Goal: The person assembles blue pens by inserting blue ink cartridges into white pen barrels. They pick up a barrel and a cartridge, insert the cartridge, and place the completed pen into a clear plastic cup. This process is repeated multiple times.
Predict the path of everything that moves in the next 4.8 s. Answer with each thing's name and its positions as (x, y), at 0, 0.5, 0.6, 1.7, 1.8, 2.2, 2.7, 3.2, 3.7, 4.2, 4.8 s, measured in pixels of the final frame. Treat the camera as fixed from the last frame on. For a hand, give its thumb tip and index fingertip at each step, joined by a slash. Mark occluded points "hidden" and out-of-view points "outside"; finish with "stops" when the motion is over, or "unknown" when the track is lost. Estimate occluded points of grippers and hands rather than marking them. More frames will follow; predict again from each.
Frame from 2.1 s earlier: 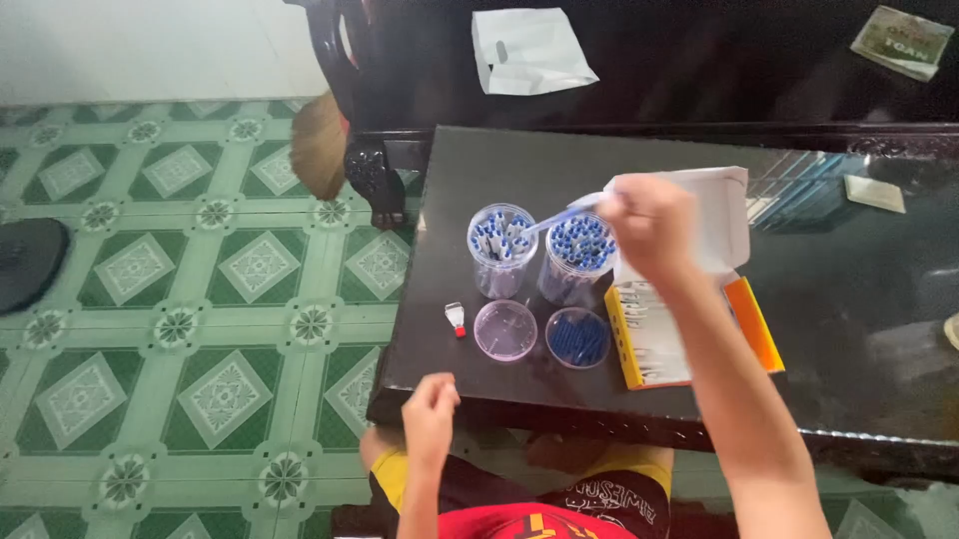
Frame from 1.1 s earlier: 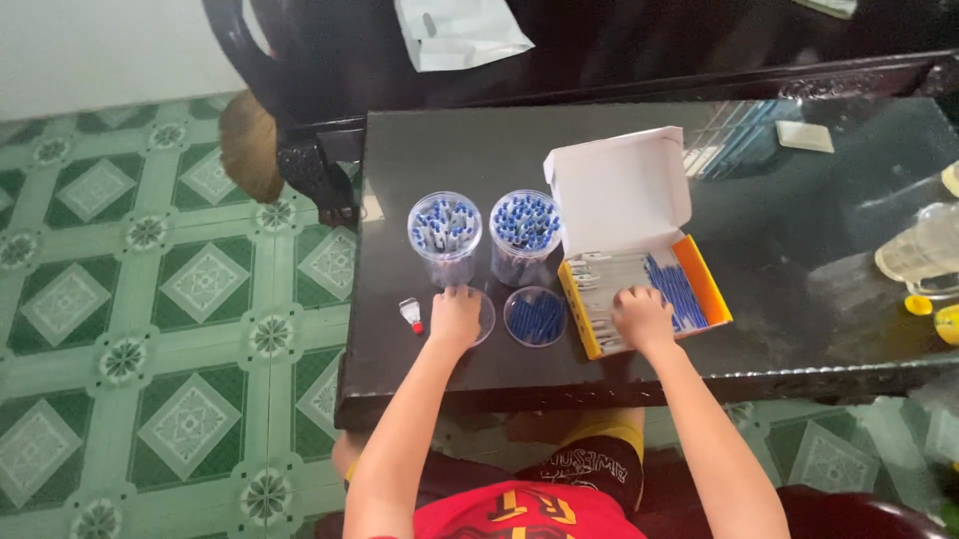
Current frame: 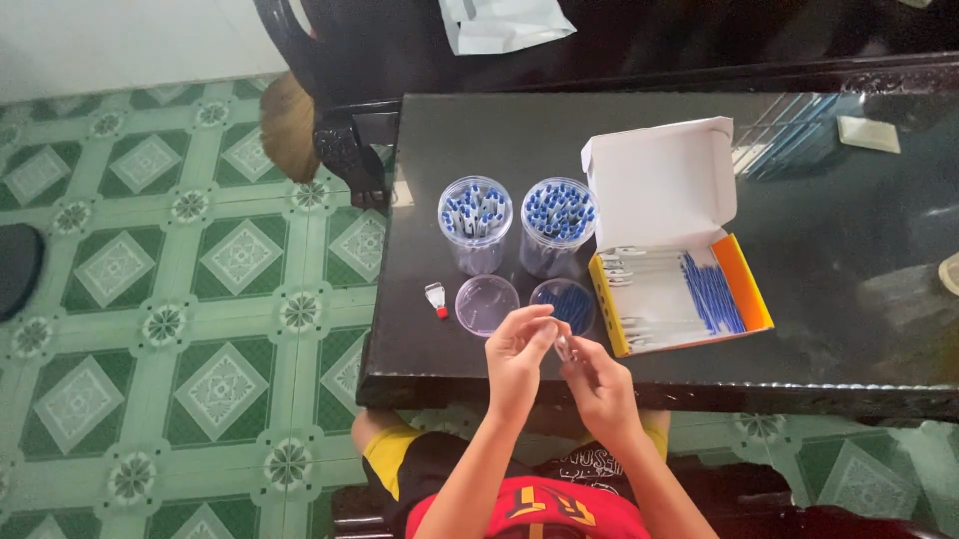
orange cardboard box with white lid: (674, 252) (674, 252) (674, 252) (674, 252) (674, 252) (674, 252) (648, 249) (646, 249) (620, 251) (605, 251) (607, 250)
clear cup partly filled with pens: (475, 223) (475, 223) (475, 223) (475, 223) (475, 223) (475, 223) (475, 223) (475, 223) (456, 225) (441, 223) (438, 225)
clear cup full of pens: (556, 226) (556, 226) (556, 226) (556, 226) (556, 226) (556, 226) (556, 226) (556, 226) (528, 226) (512, 223) (509, 221)
round pinkish lid with small springs: (487, 304) (487, 304) (487, 304) (487, 304) (487, 304) (487, 304) (487, 304) (487, 304) (454, 311) (438, 319) (437, 319)
round clear lid with blue pen parts: (563, 304) (563, 304) (563, 304) (563, 304) (563, 304) (563, 304) (563, 304) (563, 304) (518, 314) (503, 322) (502, 321)
small tube with red cap: (436, 298) (436, 298) (436, 298) (436, 298) (436, 298) (436, 298) (436, 298) (436, 298) (436, 298) (411, 297) (410, 295)
clear and white pen barrel: (563, 346) (546, 352) (539, 356) (498, 446) (500, 445) (507, 440) (435, 386) hidden hidden hidden hidden
left hand: (553, 325)/(554, 313) (536, 336)/(540, 333) (530, 341)/(536, 340) (484, 390)/(489, 393) (490, 390)/(494, 391) (502, 386)/(510, 392) (415, 314)/(424, 321) (406, 295)/(412, 289) (398, 292)/(406, 283) (387, 292)/(397, 286) (382, 291)/(385, 284)
right hand: (567, 365)/(564, 338) (550, 367)/(546, 347) (543, 370)/(540, 350) (713, 304)/(721, 304) (711, 301)/(717, 303) (700, 303)/(702, 310) (672, 306)/(676, 308) (703, 287)/(734, 278) (686, 303)/(681, 295) (669, 305)/(666, 297) (634, 295)/(643, 297)

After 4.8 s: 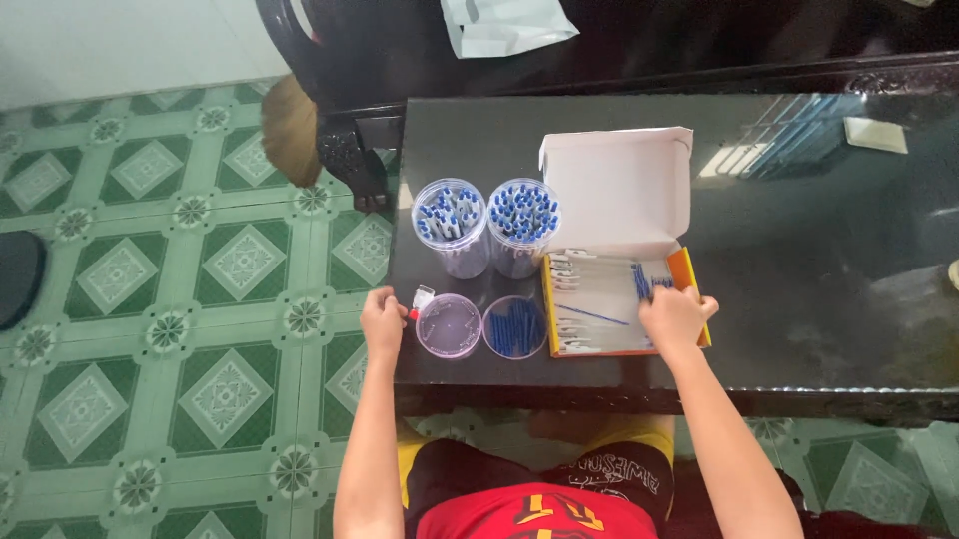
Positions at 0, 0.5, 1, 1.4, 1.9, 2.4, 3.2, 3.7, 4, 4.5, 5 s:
clear and white pen barrel: hidden (378, 318) (443, 352) (510, 388) (533, 395) (517, 393) (462, 435) (478, 411) (488, 395) (505, 386) (531, 390)
blue ink cartridge: hidden (676, 308) (656, 294) (598, 363) (579, 356) (545, 351) (462, 382) (488, 362) (497, 349) (521, 343) (562, 348)
blue pen tip section: hidden hidden hidden hidden hidden hidden hidden hidden hidden (554, 300) (595, 303)
left hand: (392, 298)/(396, 291) (428, 254)/(439, 246) (397, 254)/(390, 231) (526, 383)/(501, 351) (546, 388)/(526, 368) (531, 380)/(535, 362) (459, 417)/(462, 401) (479, 394)/(487, 382) (490, 379)/(497, 369) (509, 375)/(517, 364) (536, 382)/(546, 374)
right hand: (646, 300)/(655, 302) (674, 302)/(668, 312) (666, 334)/(654, 284) (602, 355)/(579, 371) (577, 348)/(568, 369) (628, 310)/(625, 298) (527, 325)/(513, 313) (525, 331)/(514, 321) (525, 329)/(512, 322) (549, 317)/(543, 308) (584, 316)/(582, 303)

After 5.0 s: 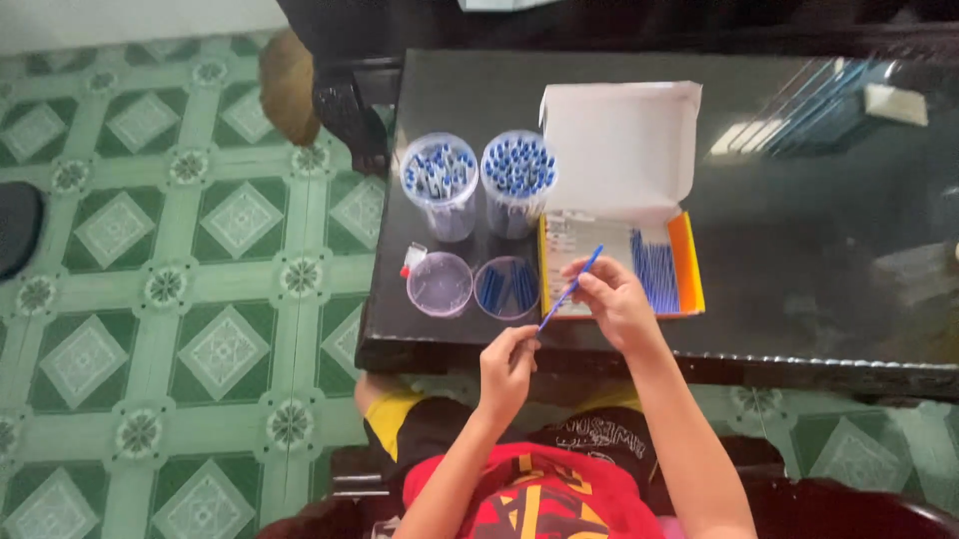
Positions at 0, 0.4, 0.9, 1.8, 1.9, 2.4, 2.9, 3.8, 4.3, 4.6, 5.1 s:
clear and white pen barrel: (521, 347) (512, 346) (506, 343) (516, 337) (519, 339) (525, 338) (528, 345) (515, 339) (493, 240) hidden hidden
blue ink cartridge: (554, 307) (541, 309) (535, 305) (554, 302) (554, 305) (563, 306) (563, 314) hidden hidden hidden hidden
blue pen tip section: (590, 262) (583, 271) (592, 278) (603, 265) (602, 266) (606, 270) (603, 278) hidden hidden hidden hidden
left hand: (527, 340)/(538, 332) (519, 337)/(529, 328) (513, 334)/(523, 327) (526, 329)/(537, 322) (529, 331)/(538, 323) (534, 332)/(545, 326) (537, 335)/(549, 327) (486, 311)/(496, 284) (442, 313)/(468, 280) (428, 312)/(460, 304) (471, 310)/(484, 315)
right hand: (578, 275)/(577, 262) (578, 279)/(571, 261) (597, 276)/(589, 259) (593, 272)/(589, 257) (596, 270)/(593, 256) (599, 273)/(598, 260) (593, 281)/(592, 271) (517, 333)/(517, 312) (498, 194)/(500, 185) (468, 152)/(465, 135) (581, 261)/(593, 238)

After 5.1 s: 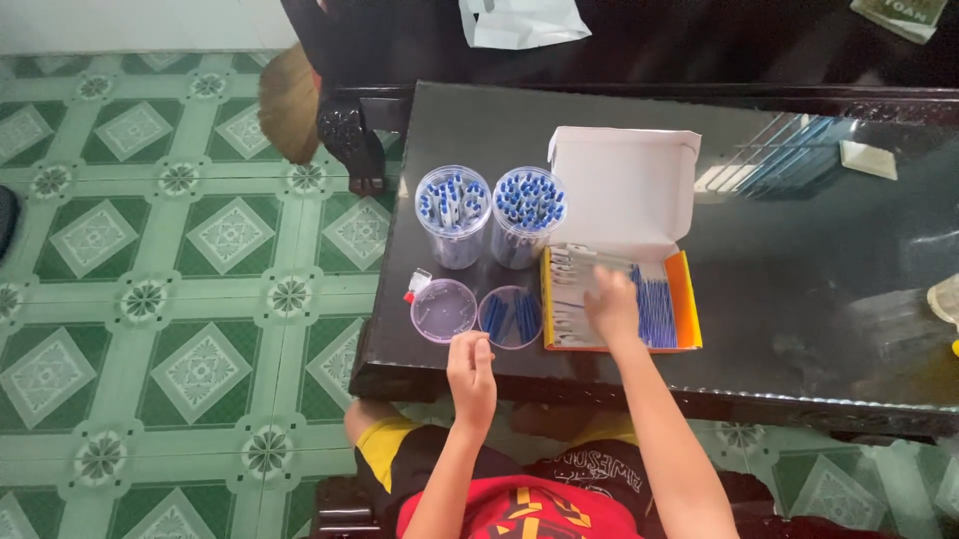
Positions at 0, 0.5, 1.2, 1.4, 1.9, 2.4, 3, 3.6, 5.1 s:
clear and white pen barrel: (482, 340) (475, 347) (482, 350) (485, 349) (470, 357) (422, 365) (447, 348) (497, 352) (511, 357)
blue ink cartridge: hidden hidden hidden hidden (591, 296) (471, 324) (472, 333) (544, 348) (577, 329)
left hand: (480, 338)/(492, 343) (483, 343)/(485, 339) (476, 350)/(492, 346) (479, 351)/(490, 337) (469, 353)/(475, 343) (420, 361)/(426, 350) (446, 345)/(453, 340) (506, 349)/(506, 345) (517, 355)/(521, 352)
right hand: (582, 292)/(594, 270) (583, 286)/(587, 290) (584, 301)/(582, 299) (580, 305)/(582, 306) (587, 294)/(583, 282) (473, 306)/(459, 304) (452, 323)/(455, 316) (506, 337)/(522, 342) (562, 334)/(548, 331)

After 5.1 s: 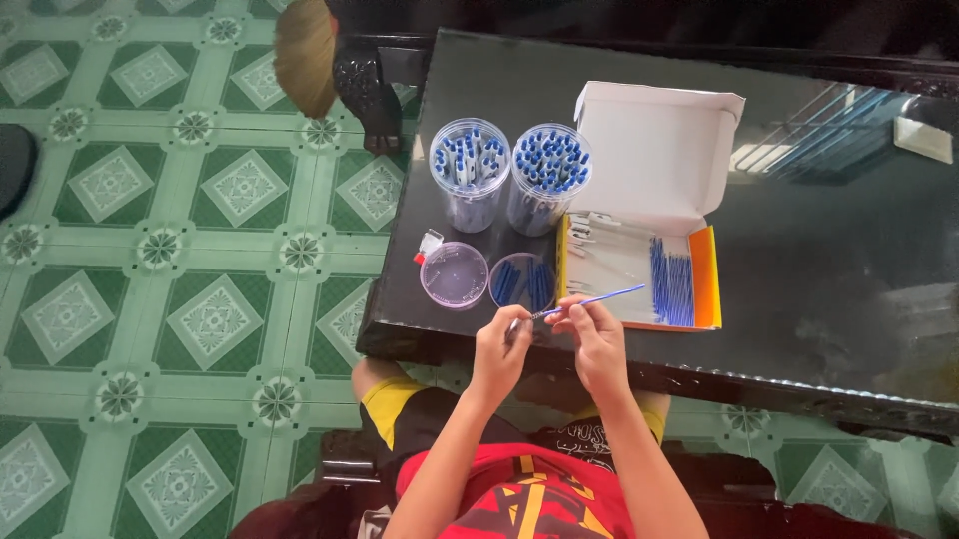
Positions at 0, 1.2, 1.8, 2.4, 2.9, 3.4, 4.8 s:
clear and white pen barrel: (520, 325) (463, 329) (501, 330) (519, 342) (526, 345) (525, 352) (523, 353)
blue ink cartridge: (592, 299) (462, 290) (515, 290) (553, 306) (557, 314) (559, 318) (557, 328)
blue pen tip section: hidden hidden (572, 289) (616, 269) (609, 277) (611, 278) (604, 283)
left hand: (526, 323)/(531, 320) (458, 325)/(469, 323) (499, 323)/(508, 321) (526, 337)/(535, 337) (533, 340)/(541, 340) (534, 347)/(541, 345) (529, 351)/(536, 349)
right hand: (575, 305)/(561, 300) (515, 291)/(514, 282) (583, 296)/(557, 274) (619, 268)/(596, 262) (611, 275)/(587, 274) (614, 275)/(588, 275) (602, 277)/(581, 280)

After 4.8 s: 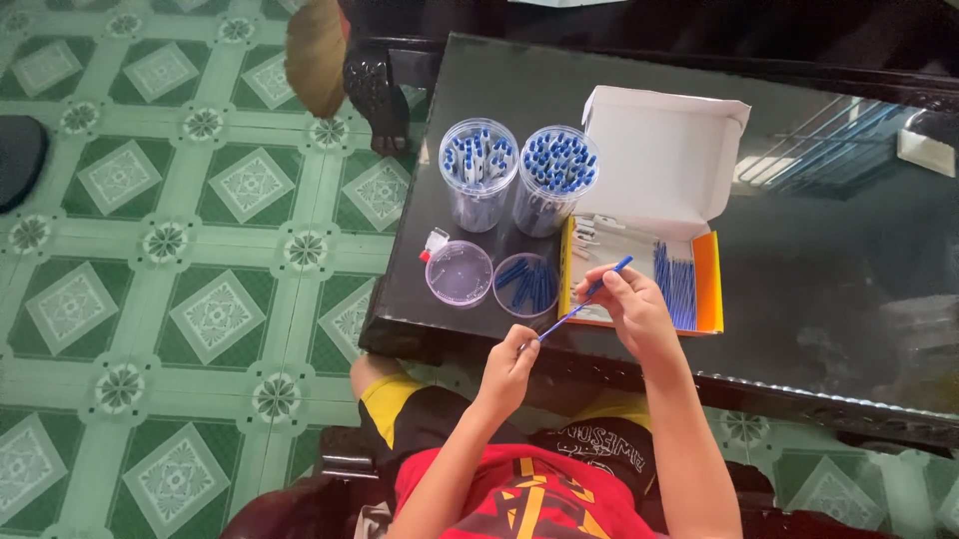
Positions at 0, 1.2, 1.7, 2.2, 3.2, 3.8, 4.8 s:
clear and white pen barrel: (526, 346) (530, 348) (521, 333) (544, 317) (463, 142) hidden hidden
blue pen tip section: (608, 277) (588, 294) hidden hidden hidden hidden hidden
clear and white pen barrel: hidden hidden hidden hidden (626, 274) (585, 299) (620, 327)
left hand: (533, 343)/(539, 342) (535, 344)/(540, 343) (520, 334)/(534, 328) (535, 317)/(544, 325) (471, 135)/(473, 138) (489, 282)/(492, 277) (475, 284)/(471, 274)
right hand: (607, 270)/(585, 273) (582, 290)/(573, 275) (530, 338)/(518, 315) (552, 344)/(561, 301) (620, 276)/(624, 270) (602, 340)/(591, 328) (609, 340)/(600, 326)

